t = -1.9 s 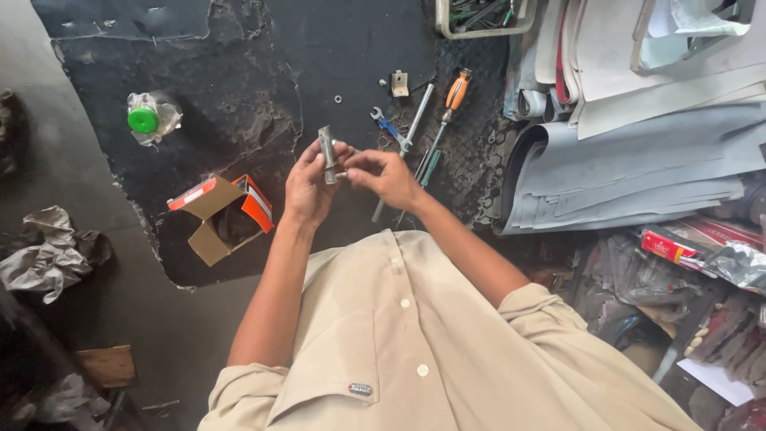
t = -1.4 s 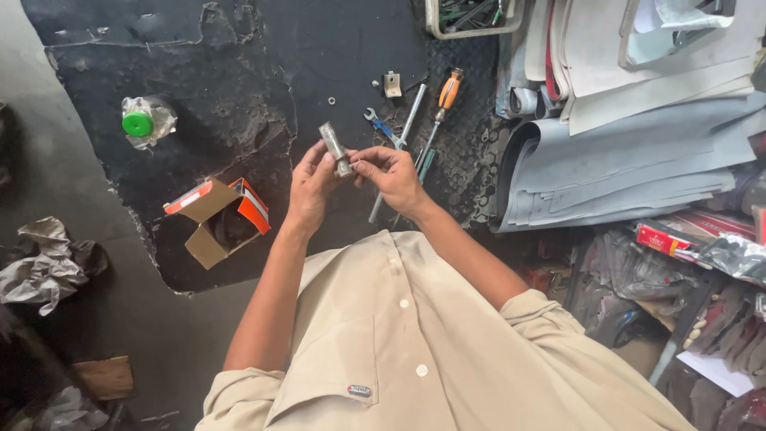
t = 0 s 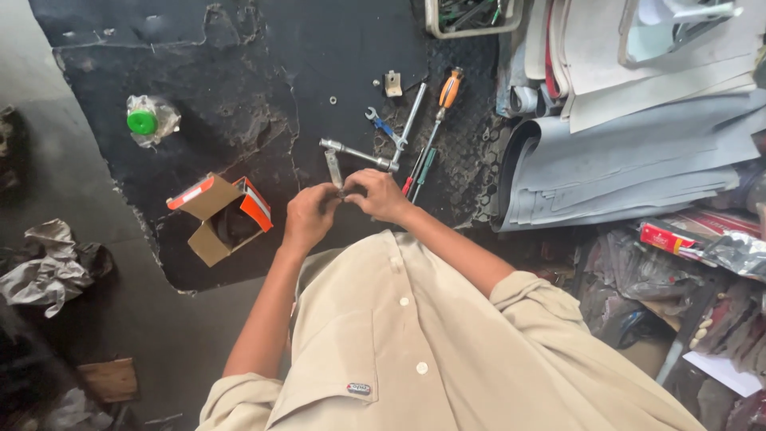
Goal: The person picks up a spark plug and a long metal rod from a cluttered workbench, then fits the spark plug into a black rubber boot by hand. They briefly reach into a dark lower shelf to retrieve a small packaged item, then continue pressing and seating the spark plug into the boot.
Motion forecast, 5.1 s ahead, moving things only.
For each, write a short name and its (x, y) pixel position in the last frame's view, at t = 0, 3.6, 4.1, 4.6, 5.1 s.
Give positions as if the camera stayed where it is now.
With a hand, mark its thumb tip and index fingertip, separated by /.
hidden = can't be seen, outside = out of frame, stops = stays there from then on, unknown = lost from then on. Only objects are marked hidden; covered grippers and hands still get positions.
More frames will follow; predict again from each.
shiny plastic packet: hidden hidden hidden (561, 219) (474, 269)
yellow and blue product box: hidden hidden hidden (551, 203) (512, 256)
right hand: (348, 198)/(347, 187) (582, 201)/(576, 197) (608, 209)/(601, 202) (554, 228)/(552, 221) (510, 268)/(526, 260)

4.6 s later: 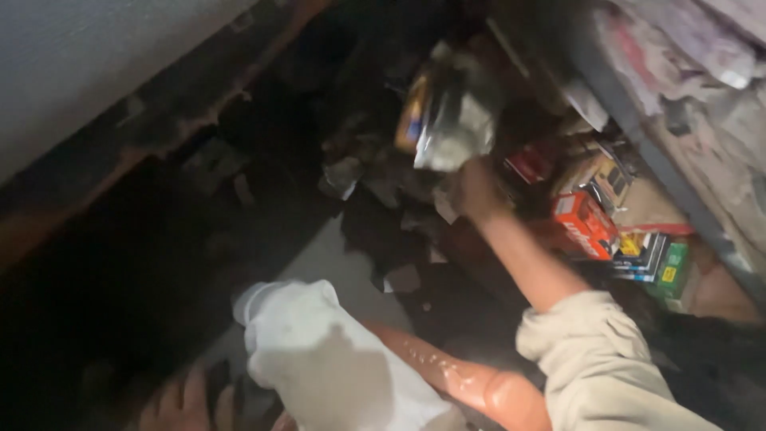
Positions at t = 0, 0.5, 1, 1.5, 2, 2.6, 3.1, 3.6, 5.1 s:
shiny plastic packet: (457, 117) outside outside hidden hidden hidden hidden hidden hidden
yellow and blue product box: (414, 110) (373, 295) hidden hidden hidden hidden hidden hidden hidden
left hand: (225, 392)/(188, 363) outside/(271, 400) outside unknown
right hand: (463, 139)/(451, 134) (406, 328)/(422, 264) (478, 204)/(468, 205) unknown

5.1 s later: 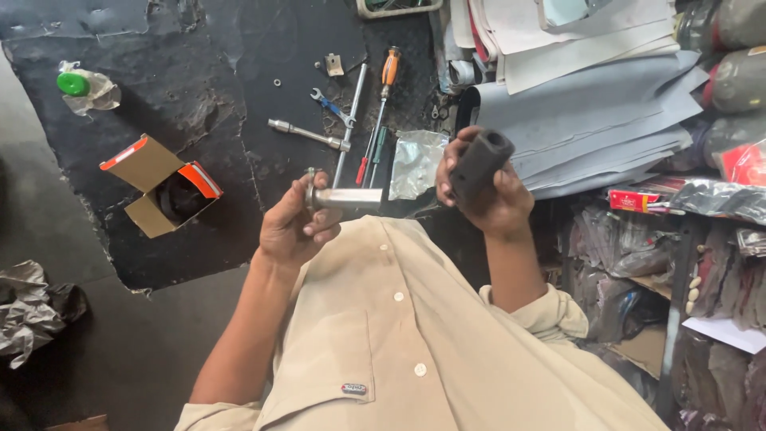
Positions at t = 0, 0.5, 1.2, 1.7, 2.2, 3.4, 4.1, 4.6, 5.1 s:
silver metal rod with a knuckle end: (345, 198) (362, 211) (361, 211) (361, 210) (366, 220) (350, 286) (367, 320) (366, 320) (313, 221)
black ribbed rubber boot: (480, 165) (439, 210) (439, 206) (444, 202) (448, 206) (440, 275) (423, 316) (407, 317) (376, 202)
left hand: (290, 180)/(315, 186) (307, 202)/(329, 201) (316, 208)/(338, 203) (331, 212)/(347, 203) (344, 232)/(359, 214) (302, 287)/(368, 200) (364, 294)/(425, 249) (377, 297)/(431, 253) (283, 155)/(380, 164)
right hand: (497, 181)/(463, 136) (422, 235)/(425, 188) (420, 229)/(425, 185) (421, 223)/(431, 181) (422, 226)/(435, 187) (431, 291)/(430, 256) (435, 318)/(430, 311) (421, 323)/(416, 315) (377, 224)/(360, 186)

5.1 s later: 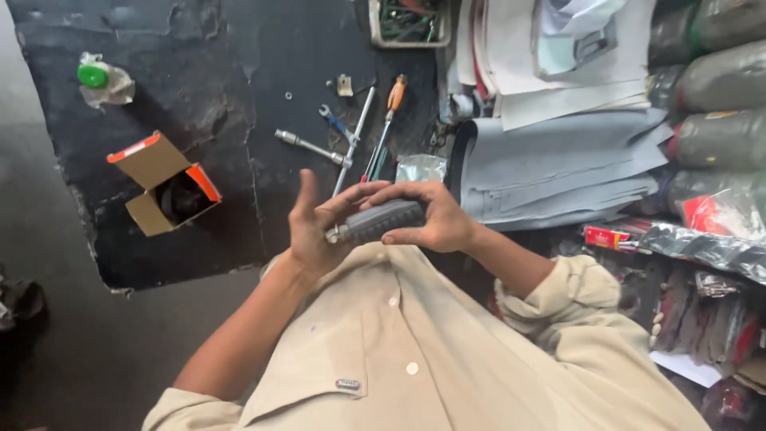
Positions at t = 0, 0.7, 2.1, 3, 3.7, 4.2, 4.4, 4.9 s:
silver metal rod with a knuckle end: (339, 233) (333, 258) (330, 225) hidden hidden hidden hidden hidden
black ribbed rubber boot: (385, 220) (377, 242) (374, 217) (398, 358) (373, 251) (383, 258) (374, 247) (309, 205)
left hand: (304, 169)/(390, 185) (333, 204)/(371, 209) (319, 166)/(355, 177) (382, 384)/(416, 351) (380, 280)/(368, 222) (388, 279)/(363, 245) (381, 268)/(361, 236) (323, 220)/(303, 198)
right hand: (385, 241)/(372, 204) (374, 265)/(352, 229) (403, 167)/(362, 217) (404, 383)/(411, 361) (374, 278)/(384, 209) (387, 284)/(389, 238) (377, 268)/(380, 229) (378, 189)/(379, 169)

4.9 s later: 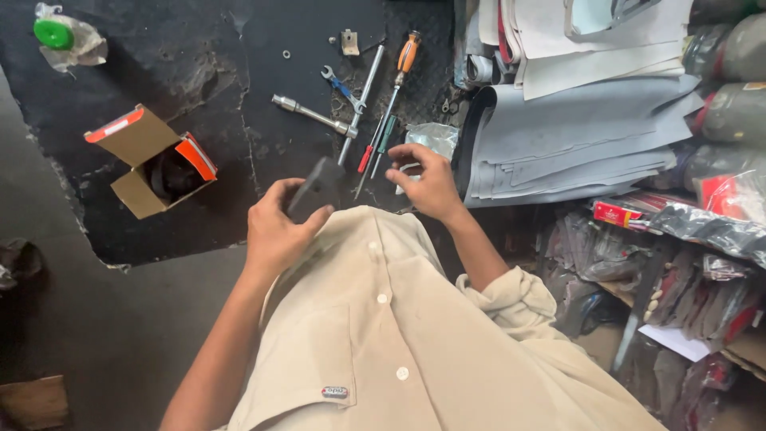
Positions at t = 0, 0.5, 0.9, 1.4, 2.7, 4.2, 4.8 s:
black ribbed rubber boot: (314, 194) (283, 175) (294, 157) (331, 166) (232, 163) (238, 149) (248, 146)
small metal bolt: (332, 40) (332, 40) (339, 51) (349, 66) (289, 71) hidden hidden
left hand: (329, 212)/(307, 186) (305, 191)/(278, 171) (321, 170)/(280, 158) (357, 175)/(323, 169) (258, 182)/(219, 162) (265, 166)/(229, 152) (272, 165)/(236, 145)
right hand: (387, 175)/(388, 152) (351, 99)/(349, 91) (325, 44)/(326, 33) (355, 61)/(345, 63) (290, 68)/(287, 53) (283, 80)/(284, 70) (285, 65)/(281, 59)

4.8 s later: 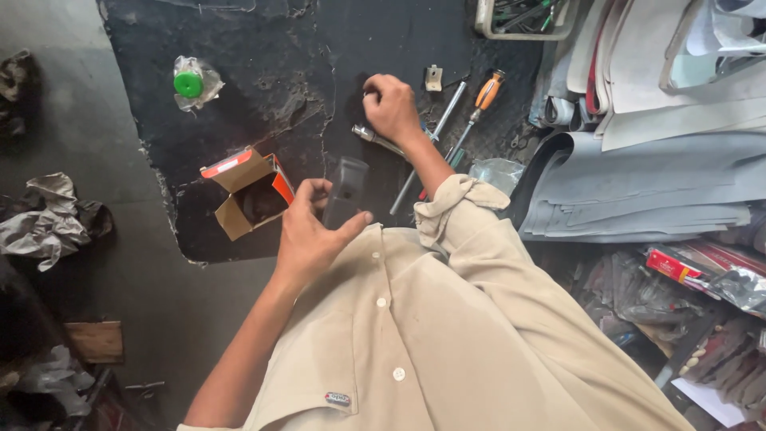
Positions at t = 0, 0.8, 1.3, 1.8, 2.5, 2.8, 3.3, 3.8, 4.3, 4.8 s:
black ribbed rubber boot: (345, 194) (359, 210) (383, 255) (403, 284) (405, 219) (421, 220) (418, 263) (407, 308) (410, 325) (396, 330)
small metal bracket with a hole: (433, 79) (433, 79) (433, 79) (433, 79) (438, 74) (461, 121) (466, 230) (459, 288) (450, 313) (425, 334)
small metal washer: hidden hidden hidden hidden hidden hidden hidden (396, 263) (407, 280) hidden
left hand: (366, 216)/(333, 189) (380, 235)/(346, 204) (399, 275)/(380, 234) (414, 300)/(406, 271) (412, 228)/(401, 206) (429, 228)/(420, 207) (421, 273)/(418, 245) (401, 332)/(405, 288) (403, 349)/(411, 304) (400, 360)/(407, 307)
right hand: (372, 94)/(369, 88) (384, 127)/(380, 118) (406, 259)/(403, 252) (420, 294)/(418, 286) (428, 95)/(431, 76) (484, 119)/(472, 123) (491, 231)/(468, 214) (456, 305)/(458, 262) (449, 327)/(450, 292) (428, 346)/(421, 320)

